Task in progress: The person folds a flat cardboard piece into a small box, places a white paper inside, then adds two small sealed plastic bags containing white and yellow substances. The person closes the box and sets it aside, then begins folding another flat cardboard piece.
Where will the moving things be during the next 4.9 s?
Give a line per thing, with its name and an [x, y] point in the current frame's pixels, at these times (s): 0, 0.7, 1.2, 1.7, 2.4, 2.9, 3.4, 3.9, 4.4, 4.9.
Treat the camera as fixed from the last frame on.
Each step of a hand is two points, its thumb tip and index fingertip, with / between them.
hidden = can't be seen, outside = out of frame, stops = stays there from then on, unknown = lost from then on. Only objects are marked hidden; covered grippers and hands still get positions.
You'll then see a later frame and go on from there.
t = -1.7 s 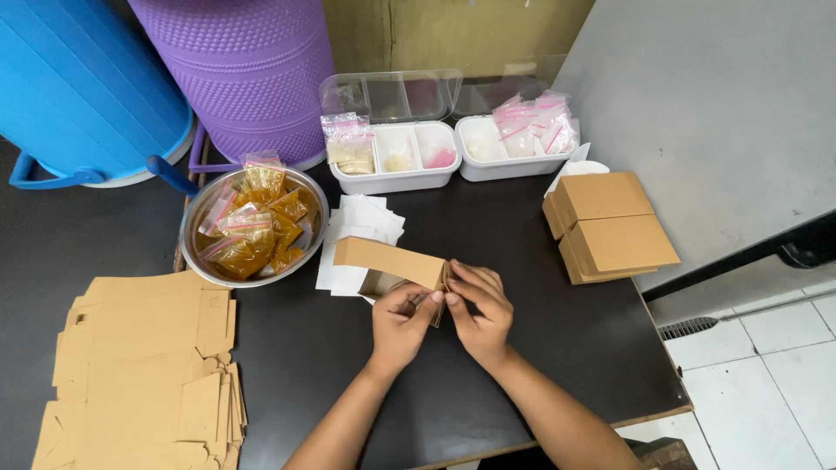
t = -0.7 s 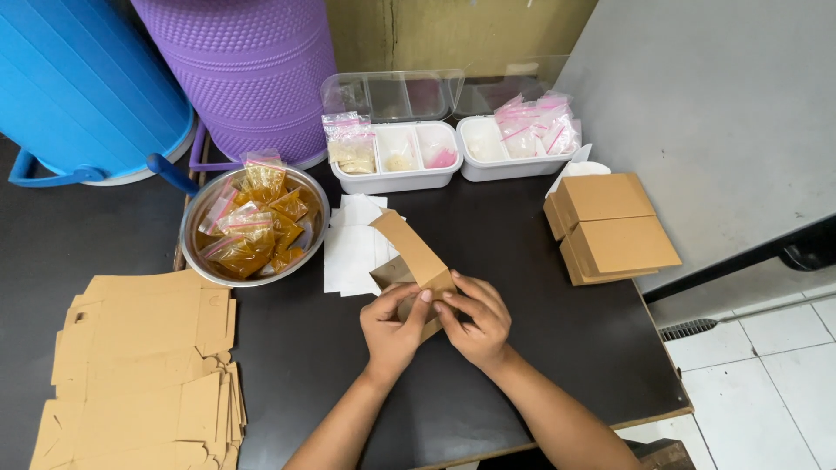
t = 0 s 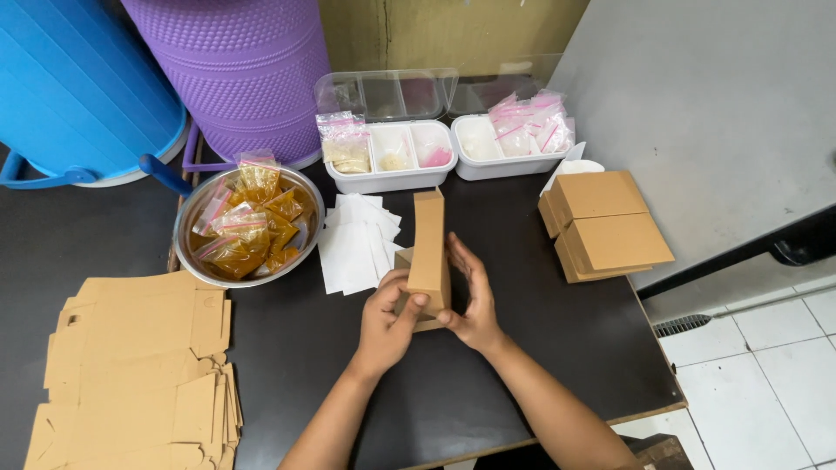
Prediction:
brown cardboard box with hinged lid: [425, 265] [431, 263] [425, 257] [400, 271] [412, 271] [411, 266] [382, 255] [392, 233] [401, 239] [400, 241]
left hand: [424, 291]/[429, 292] [449, 310]/[447, 310] [459, 320]/[455, 316] [446, 321]/[435, 287] [466, 324]/[456, 283] [455, 316]/[458, 304] [431, 292]/[442, 287] [439, 289]/[439, 289] [436, 289]/[438, 295] [430, 291]/[430, 294]
right hand: [436, 318]/[458, 239] [448, 342]/[478, 227] [470, 283]/[507, 239] [455, 294]/[467, 292] [466, 296]/[469, 287] [443, 301]/[466, 294] [456, 287]/[454, 278] [450, 277]/[449, 274] [449, 271]/[449, 270] [443, 274]/[444, 281]

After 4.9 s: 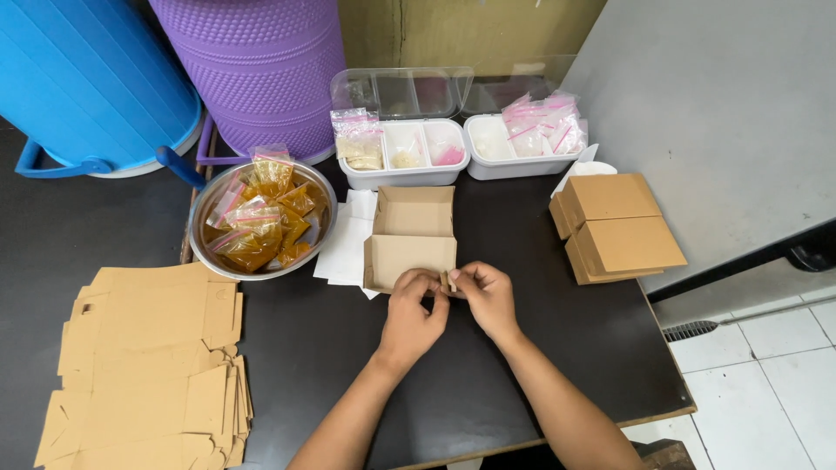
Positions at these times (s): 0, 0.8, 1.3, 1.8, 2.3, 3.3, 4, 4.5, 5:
brown cardboard box with hinged lid: [411, 239] [409, 236] [410, 236] [405, 235] [386, 275] [396, 278] [407, 286] [439, 271] [491, 248]
left hand: [441, 289]/[441, 292] [438, 284]/[439, 289] [439, 284]/[440, 290] [434, 284]/[431, 260] [443, 294]/[432, 299] [446, 301]/[450, 294] [452, 302]/[455, 303] [406, 294]/[423, 264] [411, 279]/[422, 277]
right hand: [453, 272]/[454, 280] [452, 279]/[450, 279] [452, 281]/[450, 283] [445, 280]/[445, 274] [455, 294]/[457, 279] [453, 303]/[464, 277] [439, 302]/[457, 276] [460, 276]/[496, 246] [517, 240]/[523, 232]

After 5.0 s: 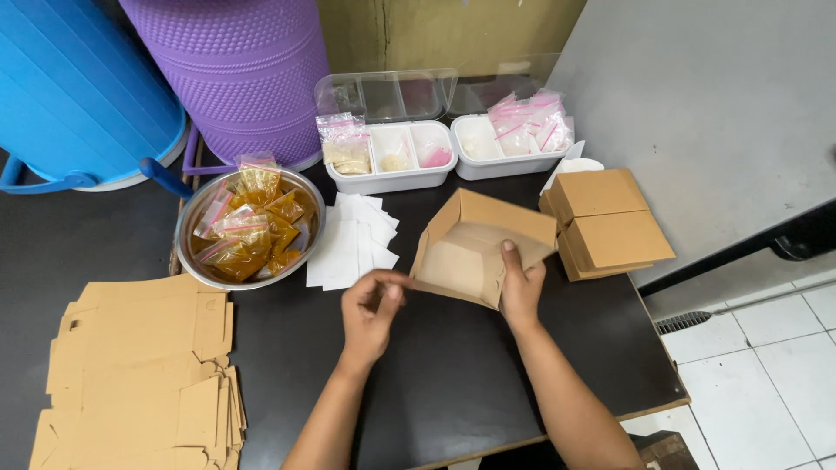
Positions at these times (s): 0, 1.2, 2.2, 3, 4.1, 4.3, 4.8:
brown cardboard box with hinged lid: [481, 248] [443, 272] [444, 277] [445, 269] stops
white paper sheet: hidden [346, 246] [350, 255] [434, 322] [441, 305] stops
left hand: [400, 282]/[411, 279] [346, 264]/[339, 272] [355, 268]/[346, 270] [427, 309]/[431, 294] [452, 331]/[436, 324] [455, 350]/[438, 333] [434, 335]/[438, 338]
right hand: [506, 238]/[512, 231] [482, 245]/[486, 238] [457, 297]/[483, 225] [446, 320]/[441, 257] [455, 304]/[442, 272] [457, 305]/[444, 269] [461, 304]/[448, 302]

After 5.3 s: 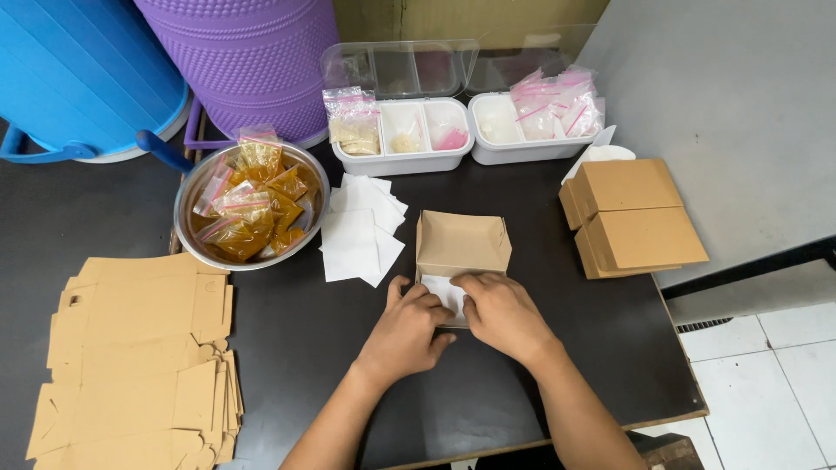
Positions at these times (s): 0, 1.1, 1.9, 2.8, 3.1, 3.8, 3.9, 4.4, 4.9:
small zip bag of pale powder: hidden hidden hidden hidden [356, 129] [354, 132] [363, 139] [446, 209] [412, 145]
left hand: [450, 339]/[451, 323] [439, 331]/[435, 325] [450, 344]/[440, 317] [377, 236]/[379, 230] [338, 124]/[331, 114] [333, 120]/[335, 122] [341, 131]/[345, 132] [433, 198]/[439, 197] [394, 125]/[398, 127]
right hand: [467, 297]/[455, 287] [454, 307]/[452, 305] [453, 301]/[449, 301] [416, 228]/[426, 246] [376, 142]/[372, 137] [363, 117]/[368, 117] [374, 122]/[385, 121] [464, 195]/[467, 193] [415, 123]/[419, 132]

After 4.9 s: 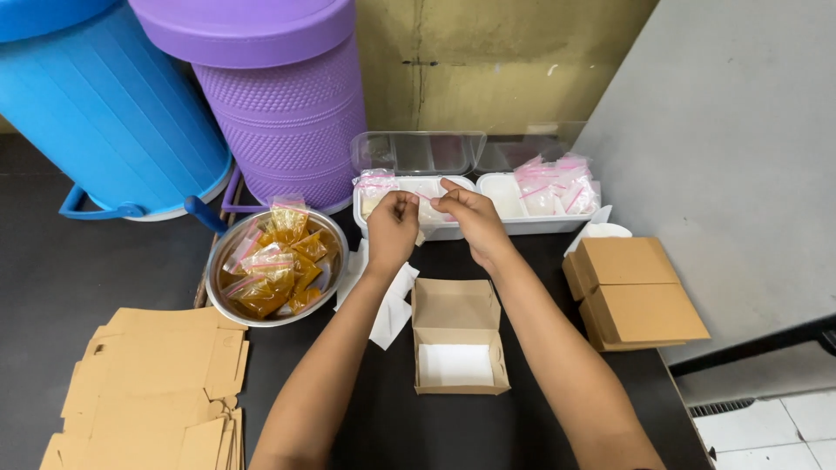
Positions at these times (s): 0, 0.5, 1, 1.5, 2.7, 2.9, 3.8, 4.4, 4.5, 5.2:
small zip bag of pale powder: [428, 218] [429, 219] [467, 316] [466, 327] [466, 347] [467, 344] [474, 374] [476, 370] [477, 369] [482, 361]
left hand: [413, 200]/[416, 202] [414, 204]/[418, 204] [456, 310]/[458, 303] [453, 339]/[454, 328] [454, 336]/[456, 326] [457, 337]/[459, 328] [470, 356]/[473, 353] stops
right hand: [432, 200]/[436, 208] [448, 202]/[452, 199] [484, 296]/[482, 296] [483, 358]/[490, 292] [511, 361]/[506, 319] [496, 363]/[517, 310] [470, 355]/[476, 358] [475, 353]/[478, 358] stops

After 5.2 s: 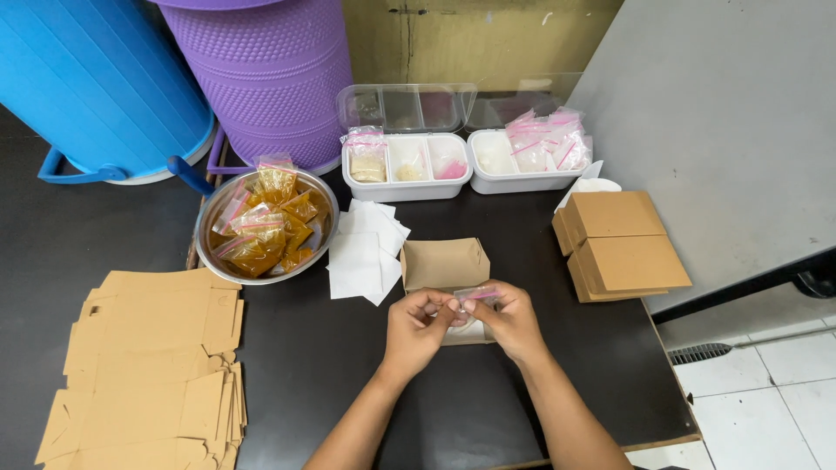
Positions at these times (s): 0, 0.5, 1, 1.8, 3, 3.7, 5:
left hand: [456, 303]/[460, 300] [461, 308]/[464, 308] [455, 309]/[455, 321] [451, 308]/[453, 324] [455, 306]/[450, 300] [460, 309]/[459, 301] [454, 312]/[451, 309]
right hand: [461, 303]/[465, 301] [457, 310]/[464, 308] [465, 312]/[470, 307] [489, 302]/[491, 302] [481, 300]/[483, 299] [467, 305]/[468, 305] [474, 320]/[470, 290]

